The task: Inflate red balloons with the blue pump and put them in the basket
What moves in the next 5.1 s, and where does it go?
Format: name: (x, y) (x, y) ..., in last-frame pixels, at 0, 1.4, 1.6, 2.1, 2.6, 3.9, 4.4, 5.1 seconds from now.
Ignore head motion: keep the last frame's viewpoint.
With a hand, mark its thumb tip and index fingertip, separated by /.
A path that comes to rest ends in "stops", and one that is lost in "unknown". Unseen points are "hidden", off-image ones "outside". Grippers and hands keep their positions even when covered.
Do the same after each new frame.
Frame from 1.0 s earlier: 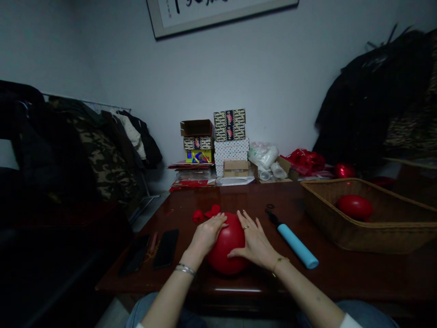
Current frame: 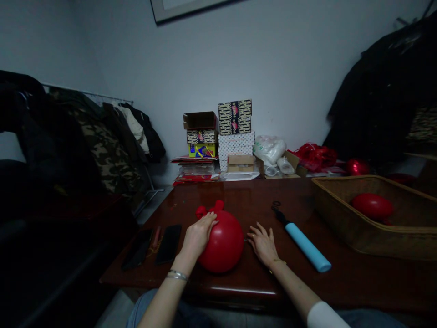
left hand: (214, 224)/(217, 216) (216, 224)/(219, 217) (216, 225)/(219, 218) (217, 225)/(219, 217) (217, 225)/(220, 217) (219, 227)/(225, 220) stops
right hand: (251, 239)/(247, 236) (249, 238)/(244, 240) (247, 238)/(242, 240) (253, 244)/(249, 243) (251, 243)/(245, 246) (236, 221)/(231, 222) (229, 224)/(226, 221) (231, 230)/(227, 231)

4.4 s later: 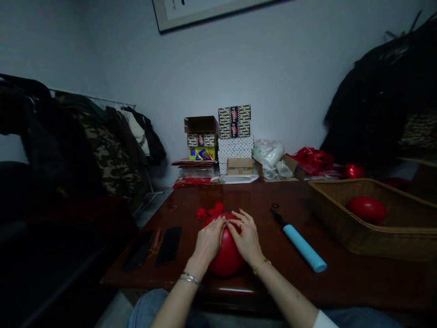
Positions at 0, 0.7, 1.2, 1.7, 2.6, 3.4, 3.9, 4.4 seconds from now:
left hand: (221, 228)/(226, 220) (222, 227)/(226, 222) (230, 228)/(233, 224) (229, 229)/(232, 225) (225, 221)/(228, 207) (224, 228)/(229, 225) (220, 232)/(230, 229) (222, 233)/(232, 229)
right hand: (231, 224)/(228, 221) (232, 230)/(229, 231) (238, 218)/(234, 209) (230, 219)/(227, 217) (220, 228)/(218, 220) (224, 232)/(221, 236) (225, 234)/(225, 241) (226, 234)/(226, 241)

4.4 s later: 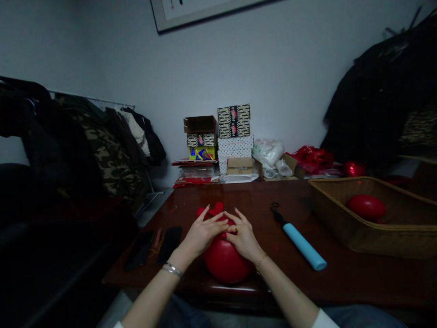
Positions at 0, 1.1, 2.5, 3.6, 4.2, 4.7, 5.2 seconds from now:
inflated red balloon: (227, 252) (228, 251) (228, 244) (233, 245) (233, 244) stops
left hand: (221, 233)/(231, 228) (210, 238)/(217, 239) (220, 223)/(219, 213) (231, 231)/(235, 220) (225, 224)/(230, 222) (228, 224)/(232, 222) (226, 222)/(228, 220)
right hand: (225, 234)/(225, 240) (226, 234)/(221, 232) (228, 233)/(223, 227) (233, 229)/(228, 227) (238, 232)/(239, 238) (239, 220)/(235, 209) (229, 231)/(229, 219)

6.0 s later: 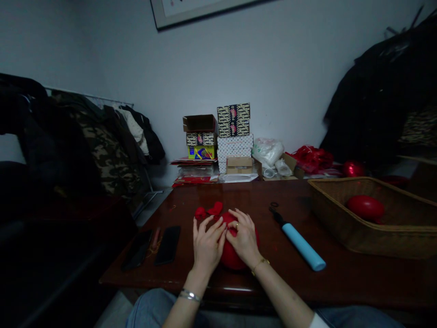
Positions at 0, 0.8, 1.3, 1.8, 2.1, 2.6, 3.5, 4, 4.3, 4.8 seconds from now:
inflated red balloon: (236, 241) (236, 241) (232, 239) (230, 242) (231, 241) (232, 241) (233, 237) (233, 235) (235, 234) (246, 222)
left hand: (223, 233)/(228, 225) (219, 230)/(222, 226) (219, 229)/(222, 225) (227, 228)/(228, 217) (222, 226)/(226, 219) (222, 226)/(228, 221) (225, 230)/(230, 223) (225, 234)/(229, 220) (228, 231)/(231, 217) (239, 226)/(246, 211)
right hand: (228, 229)/(228, 231) (227, 234)/(227, 235) (228, 230)/(226, 230) (229, 229)/(224, 227) (230, 229)/(227, 228) (234, 224)/(233, 223) (231, 260)/(240, 214) (231, 255)/(239, 215) (235, 255)/(242, 215) (249, 237)/(256, 208)

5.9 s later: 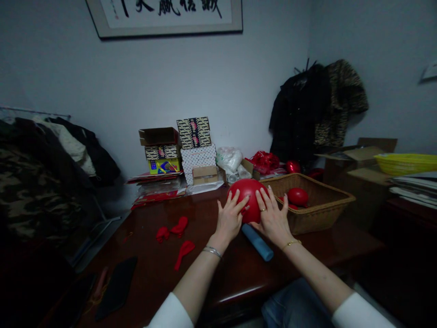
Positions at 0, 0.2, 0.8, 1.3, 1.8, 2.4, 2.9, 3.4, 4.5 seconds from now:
inflated red balloon: (247, 201) (256, 196) (281, 184) (294, 186) (293, 193) (306, 197) stops
left hand: (240, 211)/(249, 198) (251, 206)/(259, 193) (282, 188)/(289, 177) (299, 185)/(303, 177) (288, 192)/(280, 181) (238, 208)/(233, 196) (192, 233)/(187, 224) (167, 237)/(166, 229) (174, 228)/(176, 226)
right hand: (249, 219)/(258, 192) (259, 215)/(269, 188) (287, 198)/(300, 174) (299, 197)/(312, 174) (296, 200)/(306, 179) (259, 208)/(266, 189) unknown

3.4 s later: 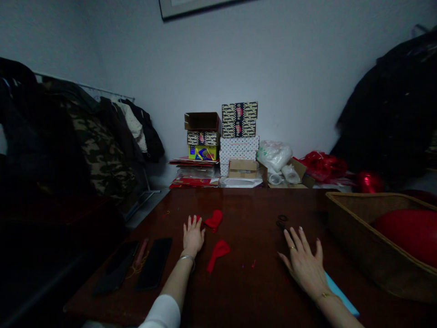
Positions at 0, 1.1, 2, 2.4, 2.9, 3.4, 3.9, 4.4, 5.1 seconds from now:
blue hand pump: (330, 286) (312, 266) (275, 273) (272, 271) (268, 272) (262, 272) (252, 276) (258, 286) (251, 282)
small red balloon: (210, 222) (208, 213) (214, 231) (215, 232) (219, 235) (220, 234) (208, 230) (208, 222) (210, 219)
left hand: (203, 229)/(202, 219) (211, 222)/(214, 221) (226, 226)/(225, 224) (228, 227)/(227, 227) (231, 234)/(232, 232) (228, 229)/(235, 232) (213, 222)/(218, 230) (215, 219)/(221, 226) (219, 223)/(220, 232)
right hand: (284, 251)/(287, 232) (310, 266)/(310, 251) (278, 279)/(269, 254) (276, 277)/(267, 252) (272, 278)/(264, 253) (267, 280)/(261, 254) (271, 299)/(258, 267) (277, 318)/(266, 279) (268, 310)/(257, 274)

